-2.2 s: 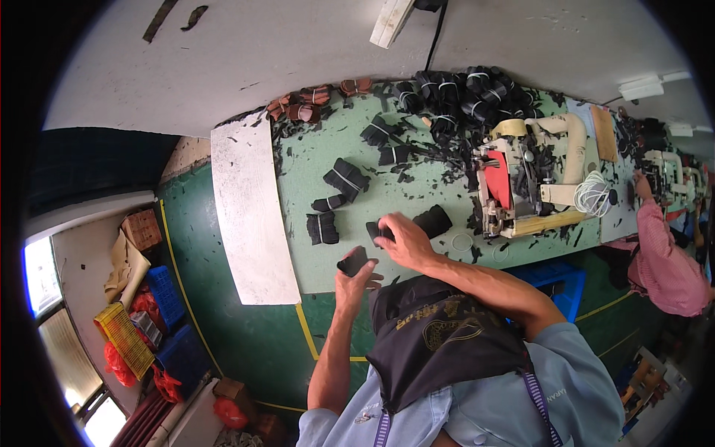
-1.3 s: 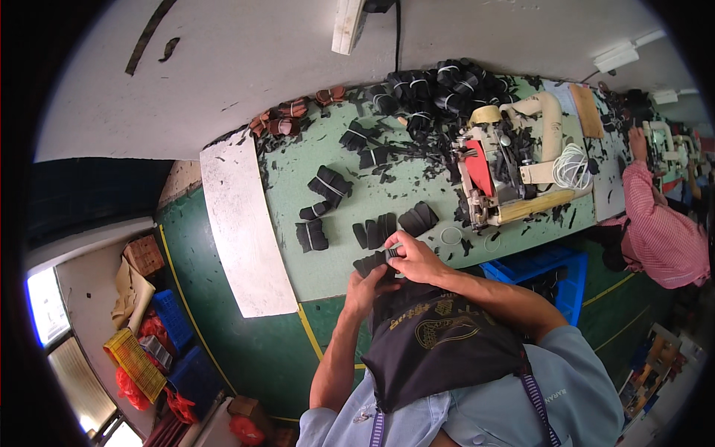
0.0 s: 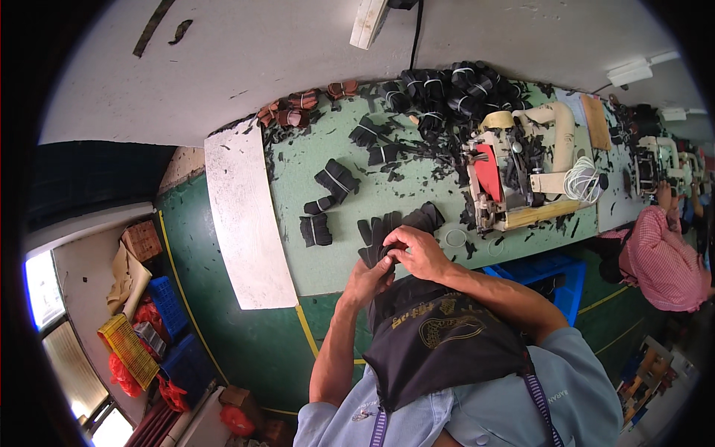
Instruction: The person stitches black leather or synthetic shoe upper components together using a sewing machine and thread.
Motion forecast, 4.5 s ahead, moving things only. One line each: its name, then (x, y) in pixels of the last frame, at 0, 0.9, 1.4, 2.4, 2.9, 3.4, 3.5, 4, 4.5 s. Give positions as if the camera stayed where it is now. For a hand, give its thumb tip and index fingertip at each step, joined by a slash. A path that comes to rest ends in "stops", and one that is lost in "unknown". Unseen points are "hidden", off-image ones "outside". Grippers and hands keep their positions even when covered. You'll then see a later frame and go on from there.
stack of black leather pieces: (373, 256) (372, 253) (388, 253) (398, 263) (400, 263) (471, 248) (476, 249) (516, 265) (515, 270)
left hand: (389, 255)/(391, 263) (392, 260)/(379, 232) (401, 270)/(390, 255) (400, 275)/(398, 268) (402, 267)/(404, 265) (465, 254)/(463, 252) (473, 256)/(471, 252) (507, 274)/(501, 247) (510, 273)/(502, 259)
right hand: (391, 253)/(386, 242) (372, 266)/(377, 250) (393, 262)/(401, 255) (403, 270)/(404, 253) (446, 258)/(441, 244) (486, 253)/(488, 245) (491, 253)/(492, 245) (518, 265)/(514, 256) (522, 271)/(512, 261)

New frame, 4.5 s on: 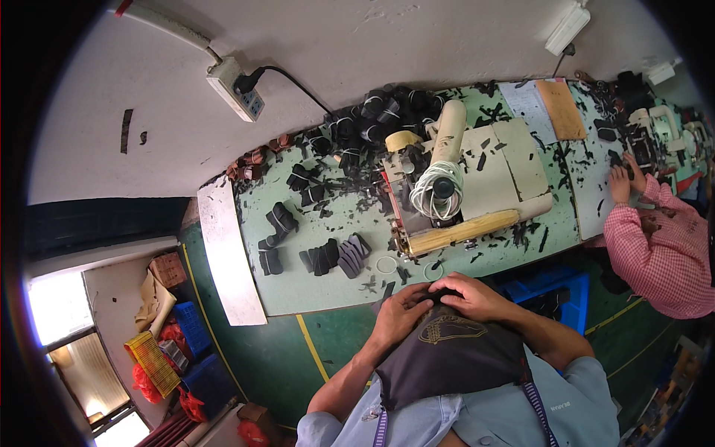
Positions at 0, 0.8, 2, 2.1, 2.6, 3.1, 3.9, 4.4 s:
stack of black leather pieces: (438, 296) (412, 235) (423, 231) (420, 231) (418, 231) (426, 227) (443, 222) (439, 240)
left hand: (429, 299)/(427, 283) (404, 235)/(405, 236) (410, 230)/(412, 229) (405, 230)/(407, 230) (403, 229)/(404, 227) (408, 227)/(406, 225) (416, 226)/(415, 221) (437, 262)/(429, 230)
right hand: (442, 297)/(433, 287) (454, 228)/(458, 219) (453, 223)/(449, 216) (457, 224)/(453, 217) (461, 227)/(459, 218) (457, 227)/(453, 219) (458, 226)/(453, 214) (436, 249)/(424, 243)

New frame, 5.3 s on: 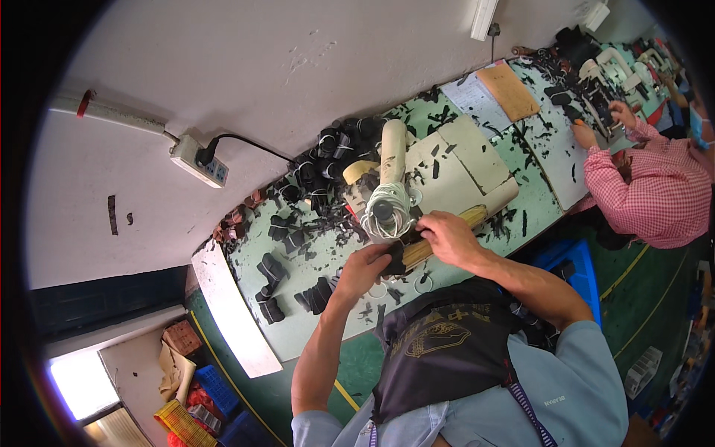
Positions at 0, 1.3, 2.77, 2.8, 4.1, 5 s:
stack of black leather pieces: (394, 257) (403, 251) (397, 252) (397, 252) (455, 182) hidden
stack of black leather pieces: (335, 293) (335, 293) (335, 293) (335, 293) (335, 293) (318, 292)
left hand: (390, 255)/(392, 251) (394, 247)/(390, 241) (390, 256)/(386, 249) (390, 254)/(385, 247) (351, 314)/(349, 313) (357, 294)/(349, 289)
right hand: (426, 233)/(423, 227) (423, 240)/(415, 233) (432, 244)/(423, 238) (432, 244)/(423, 237) (465, 189)/(462, 175) (359, 285)/(359, 264)

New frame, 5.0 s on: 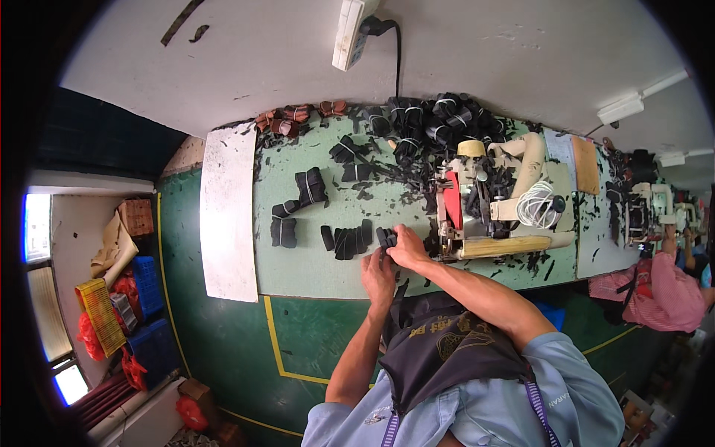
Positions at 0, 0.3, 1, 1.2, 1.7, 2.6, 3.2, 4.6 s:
stack of black leather pieces: (387, 238) (388, 239) (462, 278) (486, 277) (487, 301) (473, 300) (488, 295) (472, 245)
left hand: (386, 258)/(379, 249) (386, 260)/(379, 249) (429, 265)/(429, 263) (447, 276)/(446, 270) (457, 307)/(457, 285) (443, 297)/(443, 283) (462, 308)/(462, 287) (455, 232)/(448, 234)
right hand: (389, 250)/(398, 230) (392, 251)/(397, 236) (453, 278)/(447, 262) (466, 282)/(463, 263) (469, 302)/(465, 290) (466, 303)/(458, 294) (469, 305)/(468, 284) (494, 244)/(496, 236)

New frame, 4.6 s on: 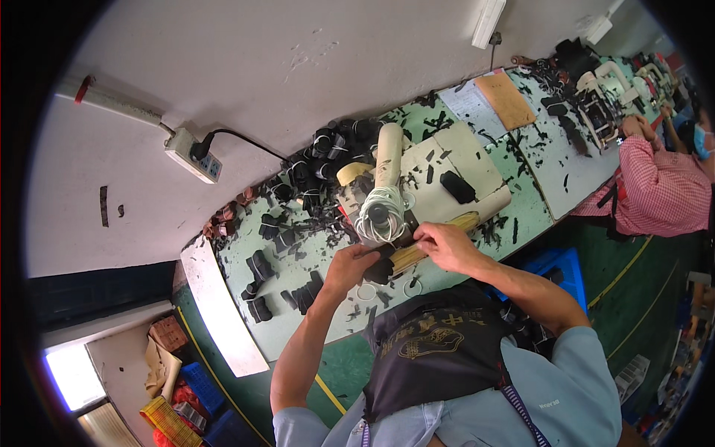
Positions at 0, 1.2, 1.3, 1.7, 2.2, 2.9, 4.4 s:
stack of black leather pieces: (380, 266) (384, 257) (385, 256) (382, 259) (390, 256) (393, 254) (411, 239)
left hand: (378, 254)/(377, 255) (376, 254)/(375, 249) (376, 252)/(374, 248) (374, 257)/(373, 249) (381, 253)/(379, 246) (376, 254)/(374, 247) (378, 251)/(377, 241)

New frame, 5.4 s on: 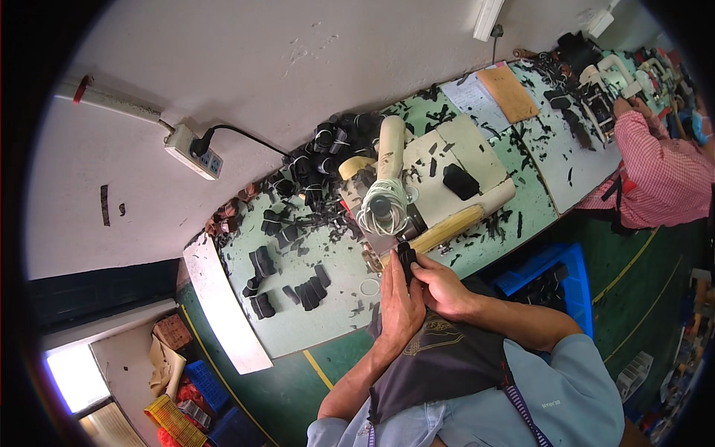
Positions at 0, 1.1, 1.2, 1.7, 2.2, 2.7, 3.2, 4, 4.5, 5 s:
stack of black leather pieces: (406, 259) (385, 262) (384, 262) (386, 263) (392, 254) (394, 251) (389, 254) (387, 254) (390, 251) (395, 245)
left hand: (414, 279)/(392, 250) (382, 253)/(384, 251) (380, 249)/(381, 249) (383, 253)/(385, 249) (390, 248)/(388, 246) (387, 247)/(387, 246) (385, 251)/(385, 247) (383, 248)/(378, 248) (384, 245)/(379, 242) (382, 254)/(379, 253)
right hand: (411, 263)/(395, 256) (424, 233)/(422, 229) (424, 237)/(422, 233) (423, 233)/(419, 226) (420, 236)/(416, 231) (419, 237)/(414, 227) (422, 238)/(416, 231) (422, 240)/(417, 232) (421, 242)/(414, 235) (426, 241)/(418, 231)

